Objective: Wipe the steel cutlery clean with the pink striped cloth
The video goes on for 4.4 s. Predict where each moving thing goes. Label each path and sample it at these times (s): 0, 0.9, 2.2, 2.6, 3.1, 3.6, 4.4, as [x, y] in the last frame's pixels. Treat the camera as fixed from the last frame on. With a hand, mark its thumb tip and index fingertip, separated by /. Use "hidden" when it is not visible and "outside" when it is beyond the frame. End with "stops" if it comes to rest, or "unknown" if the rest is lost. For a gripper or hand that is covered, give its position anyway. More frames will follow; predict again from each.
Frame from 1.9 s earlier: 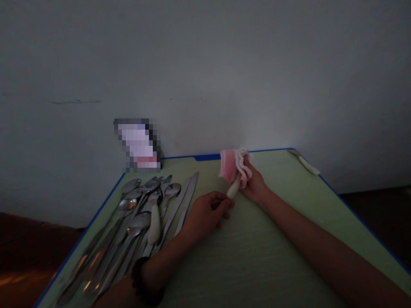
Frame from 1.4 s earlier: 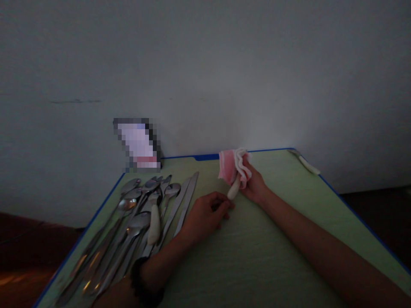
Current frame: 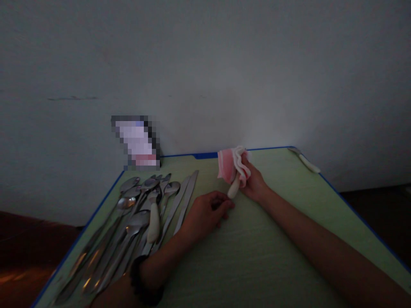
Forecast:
pink and white striped cloth: [233, 164] [232, 165] [227, 174] [223, 173] [228, 172] [228, 171] [225, 166]
white-handled steel fork: [236, 182] [235, 183] [233, 196] [231, 195] [232, 193] [232, 192] [227, 186]
left hand: [231, 202]/[232, 206] [231, 203]/[232, 206] [235, 214]/[229, 215] [234, 212]/[228, 217] [233, 214]/[228, 217] [234, 210]/[227, 219] [229, 200]/[225, 216]
right hand: [245, 154]/[236, 161] [245, 155]/[235, 161] [234, 160]/[228, 171] [226, 172]/[224, 171] [235, 163]/[235, 180] [232, 164]/[229, 170] [231, 165]/[226, 169]

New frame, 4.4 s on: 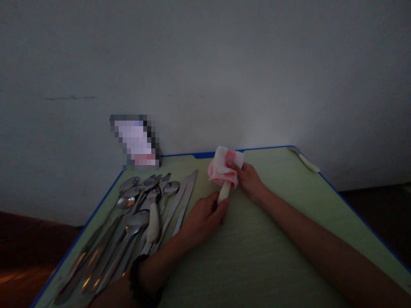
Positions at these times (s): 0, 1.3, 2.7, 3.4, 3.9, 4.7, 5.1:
pink and white striped cloth: [225, 166] [223, 167] [223, 171] [223, 174] [222, 175] [222, 170] [222, 169]
white-handled steel fork: [226, 186] [225, 190] [220, 190] [222, 195] [221, 197] [225, 192] [225, 192]
left hand: [228, 199]/[225, 215] [229, 201]/[226, 210] [222, 196]/[223, 207] [228, 202]/[226, 209] [228, 202]/[222, 219] [232, 206]/[226, 214] [233, 208]/[227, 214]
right hand: [230, 165]/[226, 169] [232, 163]/[229, 180] [228, 169]/[226, 168] [226, 168]/[223, 170] [225, 169]/[222, 172] [230, 160]/[222, 166] [229, 160]/[224, 167]

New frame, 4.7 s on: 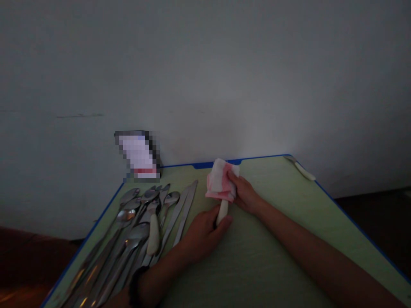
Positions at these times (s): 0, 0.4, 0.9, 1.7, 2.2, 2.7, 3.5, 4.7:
left hand: [231, 218]/[226, 225] [232, 219]/[227, 225] [232, 220]/[226, 226] [233, 221]/[227, 227] [233, 220]/[227, 227] [228, 215]/[223, 230] stops

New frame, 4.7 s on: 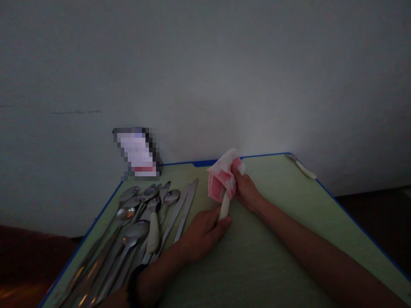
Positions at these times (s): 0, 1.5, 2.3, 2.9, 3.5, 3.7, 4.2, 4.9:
white-handled steel fork: [226, 198] [228, 192] [226, 187] [226, 180] stops
left hand: [231, 219]/[226, 230] [227, 210]/[232, 225] [230, 213]/[227, 230] [226, 206]/[228, 207] [226, 206]/[228, 211] [225, 206]/[228, 211] [225, 208]/[227, 222] [226, 211]/[228, 225]
right hand: [232, 168]/[227, 181] [232, 168]/[227, 175] [225, 179]/[219, 184] [228, 175]/[224, 179] [228, 177]/[223, 176] [228, 178]/[224, 176] [227, 179]/[222, 176] [226, 179]/[222, 179]

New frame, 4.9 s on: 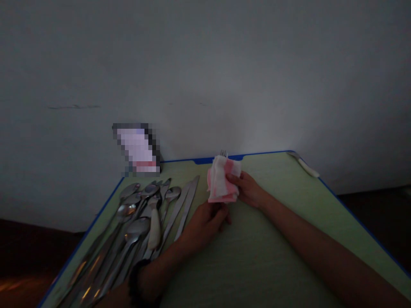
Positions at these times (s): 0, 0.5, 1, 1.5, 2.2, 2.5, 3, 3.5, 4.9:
pink and white striped cloth: [223, 180] [223, 179] [223, 178] [224, 177] [223, 178] [223, 178] [223, 178] [223, 178] [231, 195]
white-handled steel fork: [224, 179] [225, 179] [225, 178] [225, 179] [225, 179] [225, 180] [225, 180] [225, 180] [199, 174]
left hand: [227, 209]/[229, 223] [231, 208]/[234, 220] [230, 204]/[234, 210] [229, 204]/[232, 210] [231, 206]/[231, 214] [230, 204]/[232, 214] [229, 204]/[231, 221] [230, 205]/[230, 218] [161, 169]/[165, 196]
right hand: [228, 177]/[223, 176] [228, 175]/[223, 176] [228, 175]/[222, 175] [229, 174]/[224, 175] [228, 175]/[223, 176] [228, 175]/[222, 176] [228, 175]/[223, 175] [228, 175]/[223, 177] [228, 189]/[218, 186]

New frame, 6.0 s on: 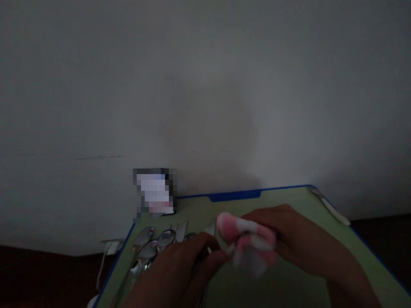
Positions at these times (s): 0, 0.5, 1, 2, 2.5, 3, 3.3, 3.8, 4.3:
pink and white striped cloth: [249, 241] [250, 222] [245, 244] [269, 251] [284, 297] [270, 196] [245, 205] [241, 210] [250, 222]
white-handled steel fork: [230, 251] [224, 236] [223, 240] [241, 246] [245, 262] [267, 239] [249, 230] [245, 229] [249, 242]
left hand: [223, 256]/[225, 256] [206, 259]/[208, 243] [210, 246]/[209, 243] [211, 269]/[223, 246] [239, 254]/[226, 272] [268, 243]/[259, 277] [257, 234]/[255, 249] [252, 234]/[247, 236] [258, 250]/[250, 245]
right hand: [251, 242]/[247, 248] [256, 226]/[240, 215] [241, 250]/[235, 248] [264, 238]/[259, 242] [270, 272]/[266, 270] [290, 186]/[268, 189] [256, 199]/[243, 204] [249, 203]/[239, 203] [262, 215]/[251, 211]

